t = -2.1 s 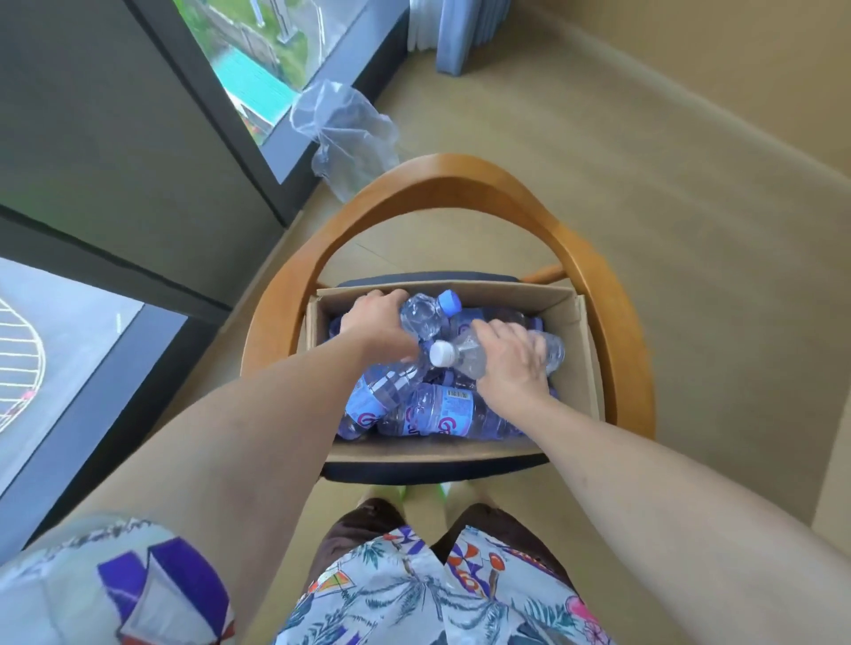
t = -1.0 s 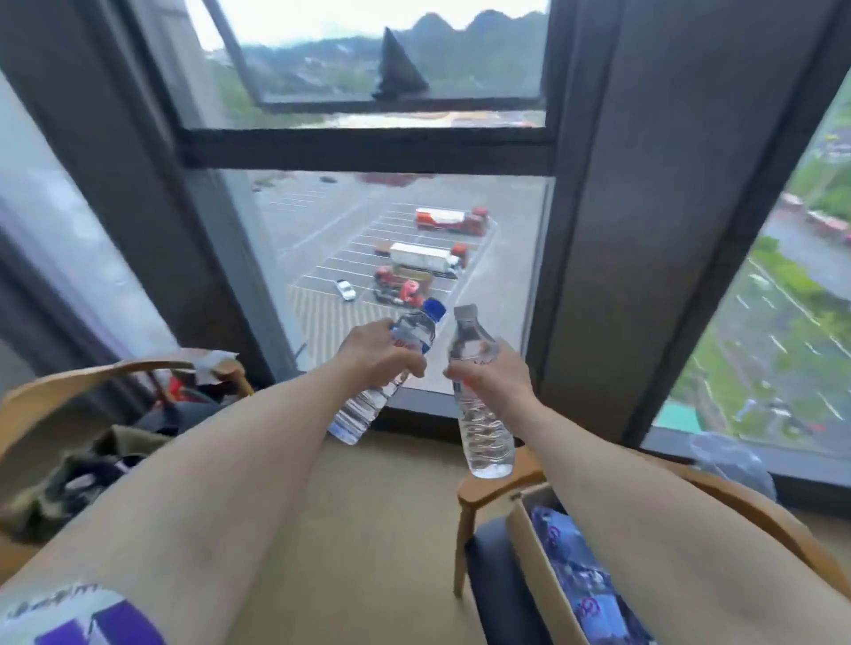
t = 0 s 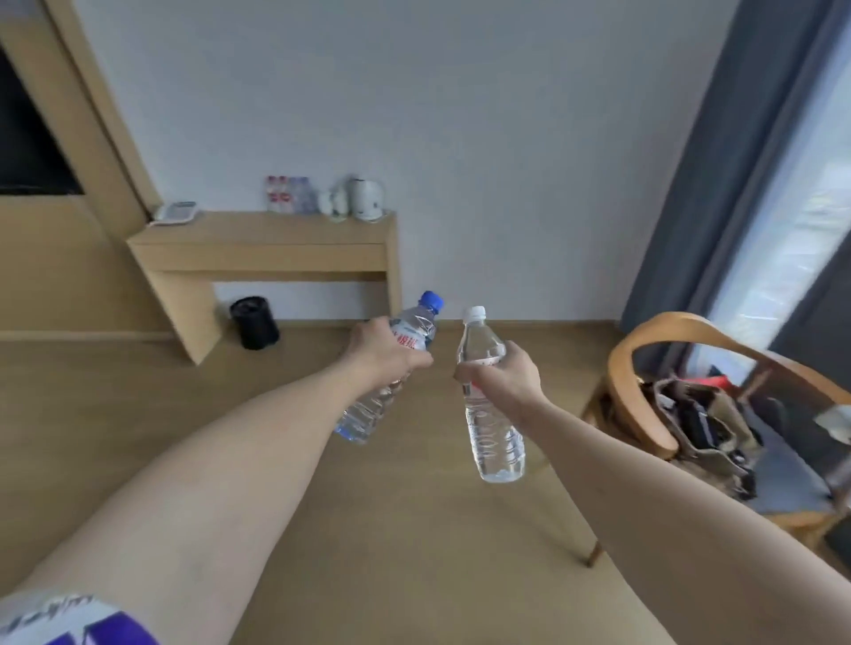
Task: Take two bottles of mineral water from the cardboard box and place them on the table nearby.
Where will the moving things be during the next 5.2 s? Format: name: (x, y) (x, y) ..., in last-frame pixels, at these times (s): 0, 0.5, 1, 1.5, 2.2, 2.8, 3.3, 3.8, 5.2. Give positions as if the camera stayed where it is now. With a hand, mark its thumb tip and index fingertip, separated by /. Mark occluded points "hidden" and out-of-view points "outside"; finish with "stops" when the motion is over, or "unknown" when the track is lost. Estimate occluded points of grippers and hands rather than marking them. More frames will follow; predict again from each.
clear water bottle with dark blue cap: (388, 368) (279, 291) (243, 264) (200, 222) (180, 204) (201, 195) (234, 191) (254, 188) (258, 189)
white-capped water bottle with red label: (489, 396) (367, 290) (309, 262) (261, 223) (228, 201) (241, 196) (259, 195) (267, 187) (269, 189)
left hand: (433, 362)/(409, 344) (315, 276)/(290, 278) (270, 248)/(251, 254) (222, 207)/(208, 213) (199, 193)/(186, 199) (215, 180)/(211, 190) (238, 189)/(237, 185) (257, 185)/(255, 181) (271, 182)/(277, 173)
right hand: (457, 375)/(476, 363) (342, 276)/(350, 272) (285, 251)/(296, 247) (233, 209)/(251, 210) (203, 187)/(222, 192) (222, 178)/(241, 183) (246, 186)/(262, 185) (261, 183)/(268, 175) (272, 191)/(287, 181)

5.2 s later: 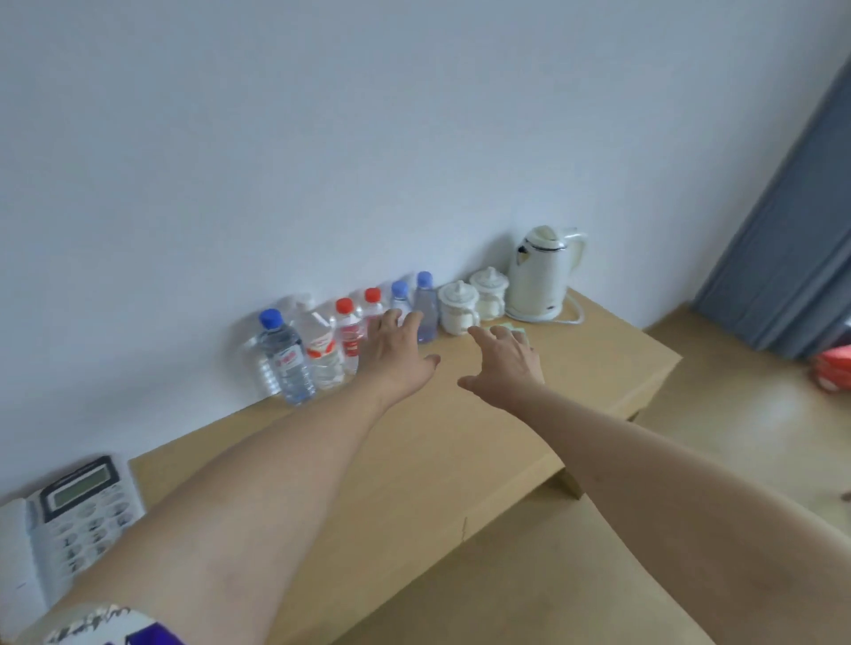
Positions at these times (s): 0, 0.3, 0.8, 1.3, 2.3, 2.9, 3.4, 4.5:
left hand: (438, 357)/(417, 319) (629, 372)/(604, 325) outside outside outside unknown
right hand: (458, 382)/(472, 334) (645, 404)/(662, 351) outside outside unknown

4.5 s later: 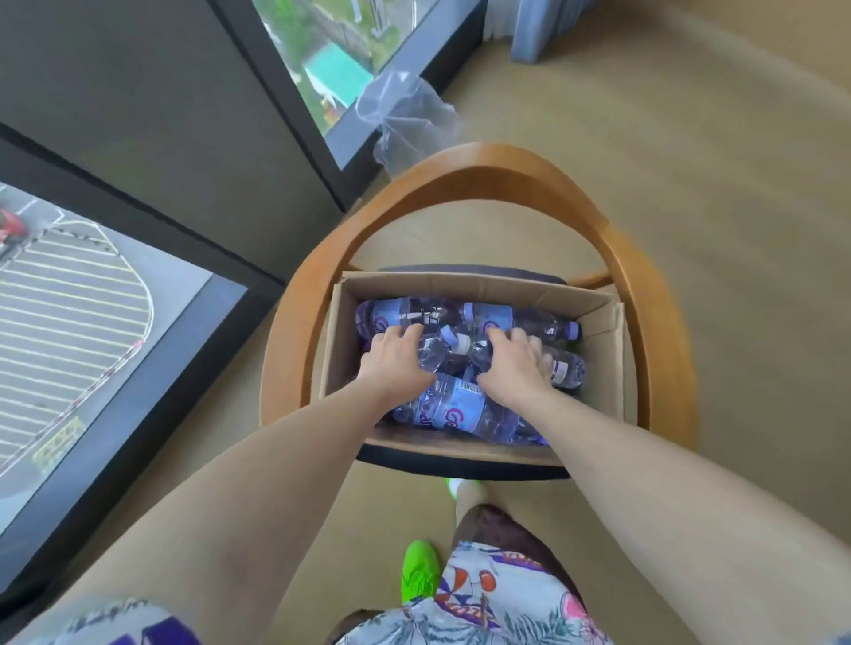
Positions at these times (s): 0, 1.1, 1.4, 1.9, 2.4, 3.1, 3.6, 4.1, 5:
Ganten water bottle with lavender cap: (419, 359) (342, 402) (143, 575) outside outside hidden hidden hidden hidden
white-capped water bottle with white label: (525, 362) (451, 335) (292, 465) outside outside hidden hidden hidden hidden
left hand: (432, 373)/(414, 324) (392, 362)/(371, 344) (159, 526)/(145, 505) outside unknown
right hand: (481, 376)/(491, 330) (420, 360)/(438, 298) (169, 498)/(207, 428) outside unknown

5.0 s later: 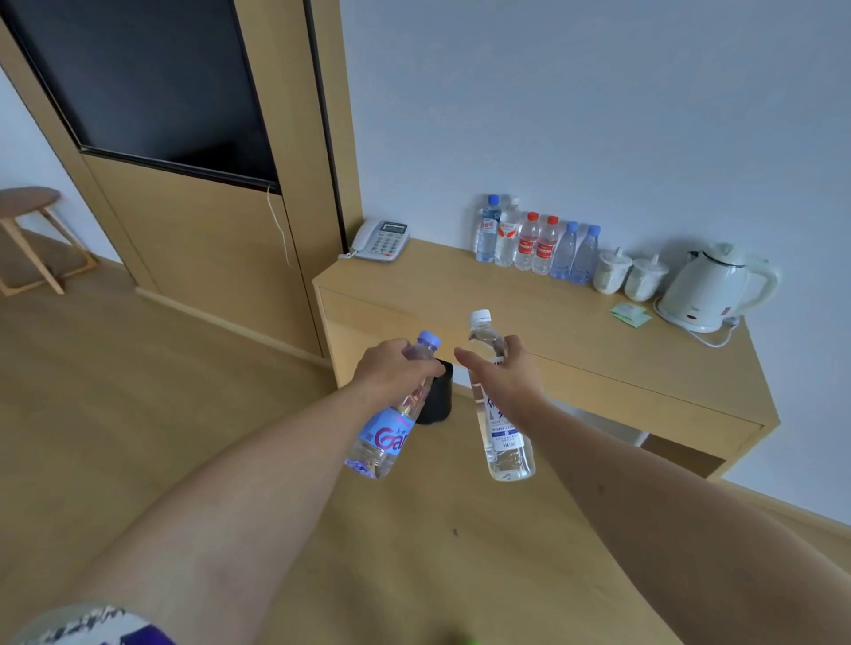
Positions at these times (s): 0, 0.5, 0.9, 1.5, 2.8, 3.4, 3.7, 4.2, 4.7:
Ganten water bottle with lavender cap: (392, 408) (389, 295) (402, 275) (431, 237) (452, 233) (456, 226) (456, 226) hidden hidden
white-capped water bottle with white label: (497, 398) (463, 291) (461, 278) (463, 244) (475, 235) (479, 228) (479, 228) hidden hidden
left hand: (443, 365)/(419, 368) (424, 252)/(407, 259) (432, 236)/(419, 241) (432, 217)/(432, 215) (454, 203)/(453, 195) (503, 202)/(517, 200) (573, 252)/(598, 246) (750, 548)/(833, 561) unknown
right hand: (458, 350)/(484, 350) (441, 229)/(454, 235) (439, 223)/(451, 228) (453, 210)/(461, 209) (466, 199)/(479, 189) (523, 223)/(541, 217) (585, 271)/(621, 265) (745, 596)/outside unknown

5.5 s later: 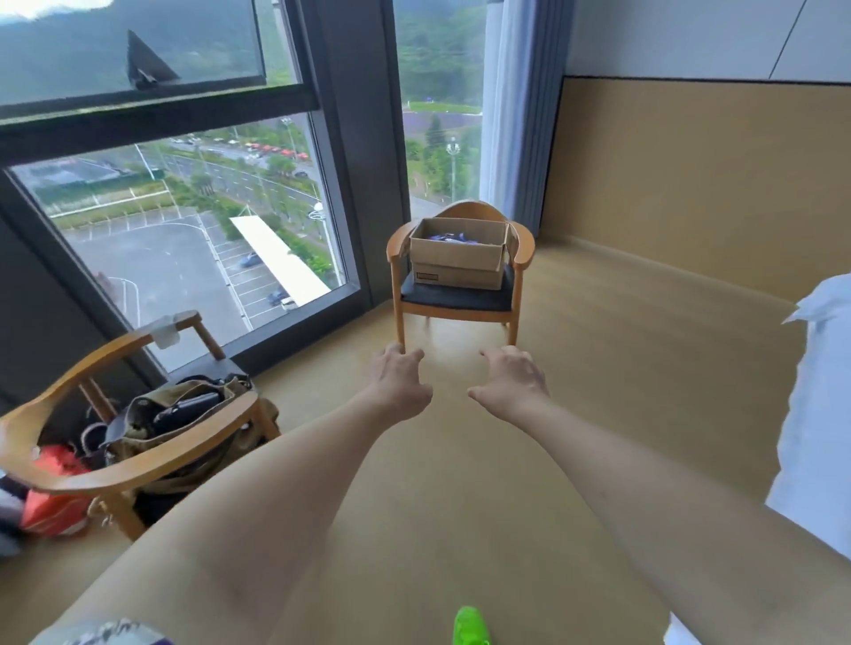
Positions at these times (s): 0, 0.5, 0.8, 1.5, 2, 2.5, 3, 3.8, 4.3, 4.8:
Ganten water bottle with lavender cap: hidden hidden (443, 243) (443, 243) (443, 243) (443, 243) (443, 243) (443, 239) (435, 205) (416, 168)
Ganten water bottle with lavender cap: hidden hidden hidden (458, 248) (458, 248) (458, 248) (459, 249) (457, 240) (457, 205) (444, 155)
left hand: (425, 385)/(419, 354) (438, 275)/(433, 263) (434, 238)/(431, 229) (439, 218)/(437, 214) (446, 224)/(445, 223) (446, 237)/(445, 232) (444, 248)/(446, 239) (442, 240)/(450, 237) (443, 201)/(439, 204) (426, 157)/(418, 166)
right hand: (465, 388)/(479, 354) (460, 278)/(467, 260) (455, 239)/(463, 226) (456, 224)/(464, 218) (465, 232)/(470, 231) (448, 251)/(454, 251) (446, 252)/(451, 255) (447, 248)/(452, 244) (451, 206)/(464, 204) (440, 152)/(438, 158)

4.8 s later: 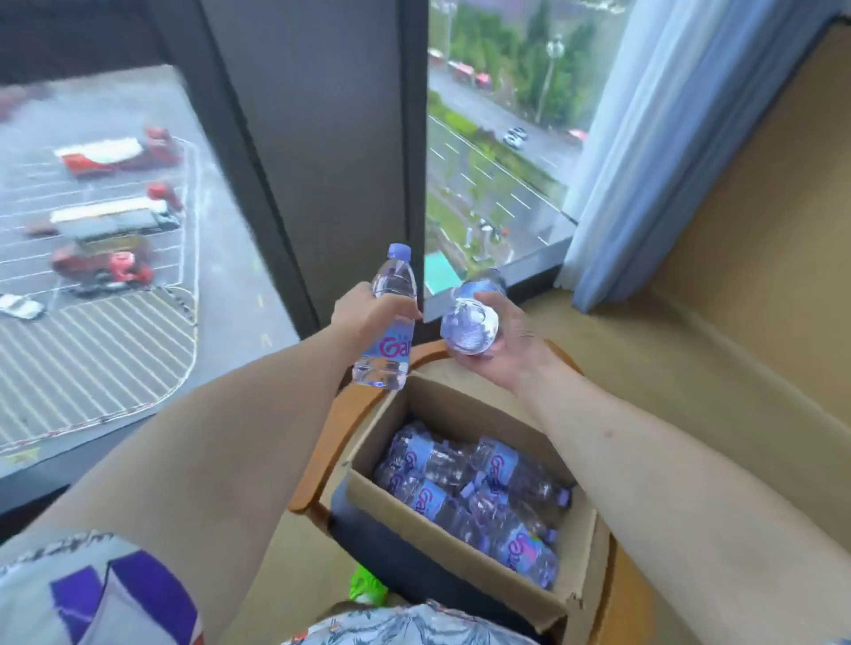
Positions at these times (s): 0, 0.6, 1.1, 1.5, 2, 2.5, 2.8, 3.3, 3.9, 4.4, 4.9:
Ganten water bottle with lavender cap: (388, 319) outside hidden hidden hidden hidden hidden hidden hidden hidden hidden
Ganten water bottle with lavender cap: (475, 314) (107, 479) hidden hidden hidden hidden hidden hidden hidden hidden hidden
left hand: (417, 309)/(398, 306) (18, 461)/outside unknown
right hand: (468, 298)/(461, 300) (54, 492)/(62, 486) unknown

